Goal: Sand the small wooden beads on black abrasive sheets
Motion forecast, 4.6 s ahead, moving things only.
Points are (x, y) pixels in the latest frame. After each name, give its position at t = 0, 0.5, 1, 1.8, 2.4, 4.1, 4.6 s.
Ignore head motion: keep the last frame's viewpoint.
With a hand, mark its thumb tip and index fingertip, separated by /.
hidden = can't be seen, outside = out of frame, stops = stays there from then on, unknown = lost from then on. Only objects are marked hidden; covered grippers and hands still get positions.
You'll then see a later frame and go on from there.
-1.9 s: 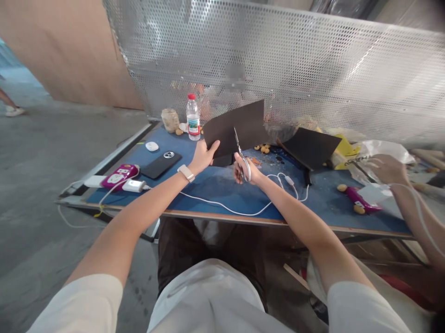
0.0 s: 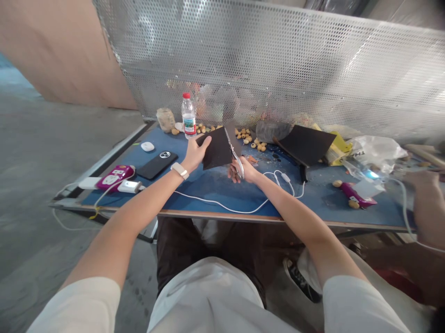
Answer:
black sandpaper sheet: (216, 149) (216, 152) (217, 155) (218, 158) (219, 160) (198, 132) (202, 135)
metal scissors: (234, 154) (234, 154) (248, 140) (282, 152) (305, 160) stops
black sandpaper scraps: (233, 158) (233, 158) (233, 158) (233, 158) (233, 158) (233, 158) (218, 157)
left hand: (213, 134)/(209, 142) (215, 137)/(208, 145) (217, 139)/(204, 150) (218, 143)/(206, 152) (218, 146)/(209, 154) (184, 125)/(186, 127) (187, 127)/(189, 129)
right hand: (219, 156)/(232, 166) (219, 153)/(231, 168) (240, 155)/(249, 157) unknown

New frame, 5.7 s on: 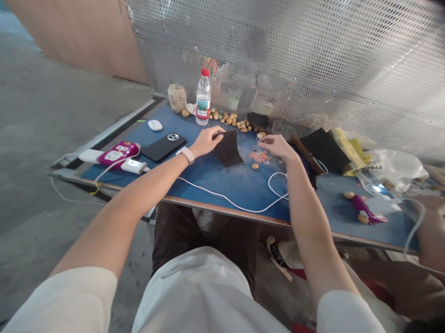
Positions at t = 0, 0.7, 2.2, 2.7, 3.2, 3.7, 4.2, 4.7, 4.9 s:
black sandpaper sheet: (228, 149) (236, 163) (233, 169) stops
small wooden bead: (255, 166) (242, 158) (238, 160) (237, 160) (238, 163) (242, 160) stops
left hand: (222, 136)/(225, 134) (233, 155)/(236, 149) (232, 173)/(236, 159) stops
right hand: (255, 145)/(259, 144) (240, 161)/(240, 157) (233, 162)/(231, 159) (231, 165)/(232, 160) (232, 165)/(232, 163) (239, 162)/(238, 159) (235, 163)/(234, 161) (237, 164)/(235, 161) (237, 161)/(233, 157)

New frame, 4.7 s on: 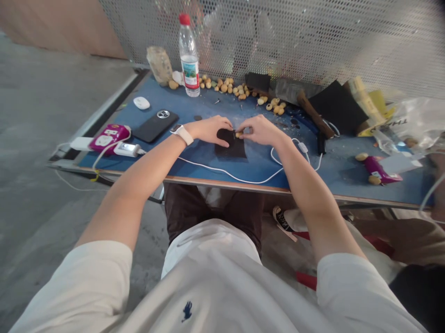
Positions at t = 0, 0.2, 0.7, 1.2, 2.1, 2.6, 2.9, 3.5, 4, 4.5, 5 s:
small wooden bead: (239, 134) (239, 131) (237, 130) (238, 128) (220, 165) (223, 164) (236, 127) (239, 133) (241, 131) (240, 128) (236, 134)
left hand: (229, 146)/(234, 133) (229, 146)/(234, 133) (229, 145)/(234, 131) (228, 144)/(235, 125) (228, 143)/(234, 133) (227, 143)/(235, 131) (228, 144)/(233, 130) (228, 143)/(235, 129) (228, 143)/(233, 131) (228, 144)/(234, 130) (228, 144)/(236, 119)
right hand: (235, 137)/(233, 134) (235, 133)/(231, 130) (236, 131)/(231, 130) (238, 129)/(232, 129) (216, 161)/(211, 153) (216, 172)/(216, 169) (228, 133)/(226, 128) (236, 135)/(233, 134) (238, 133)/(234, 131) (237, 130)/(234, 129) (234, 134)/(231, 134)

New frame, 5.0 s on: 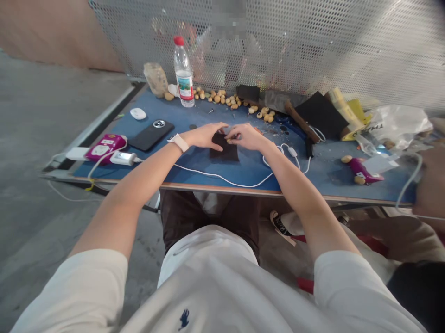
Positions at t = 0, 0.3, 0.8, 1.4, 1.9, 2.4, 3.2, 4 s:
small wooden bead: (229, 141) (232, 130) (230, 128) stops
left hand: (222, 150)/(229, 127) (223, 152)/(229, 125) (227, 136)/(224, 135) (225, 134)/(225, 134) (225, 132)/(226, 133) (227, 135)/(226, 135) (223, 130)/(223, 128) (223, 129)/(224, 132)
right hand: (227, 141)/(225, 141) (231, 134)/(228, 131) (225, 135)/(229, 127) (225, 132)/(226, 126) stops

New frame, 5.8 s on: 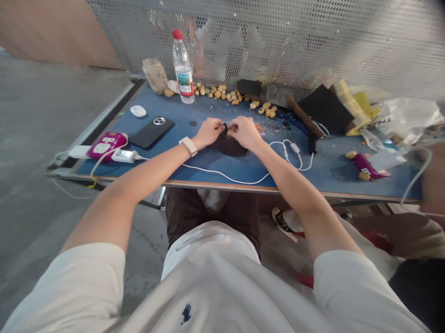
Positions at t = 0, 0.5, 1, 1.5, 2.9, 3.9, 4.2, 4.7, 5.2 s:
small wooden bead: (229, 130) (231, 132) (232, 132) (233, 129) (230, 139) (226, 135) (227, 134) (224, 134) (227, 137)
right hand: (228, 134)/(225, 132) (226, 135)/(227, 134) (225, 136)/(230, 133) (232, 134)/(228, 131) (228, 142)/(226, 142) (226, 138)/(222, 139) (225, 136)/(220, 135) (224, 139)/(220, 136) (226, 141)/(222, 140)

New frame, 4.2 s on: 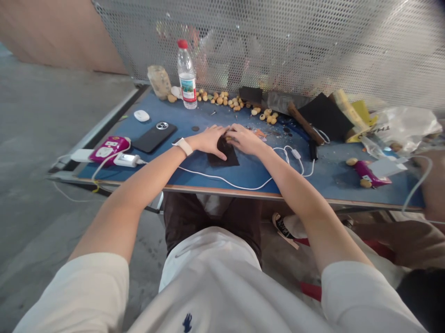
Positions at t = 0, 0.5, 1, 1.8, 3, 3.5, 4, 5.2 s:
right hand: (227, 141)/(221, 140) (226, 144)/(222, 141) (227, 146)/(224, 145) (231, 147)/(230, 146) (229, 144)/(228, 146) (230, 145)/(228, 146) (232, 146)/(228, 146) (225, 141)/(221, 141)

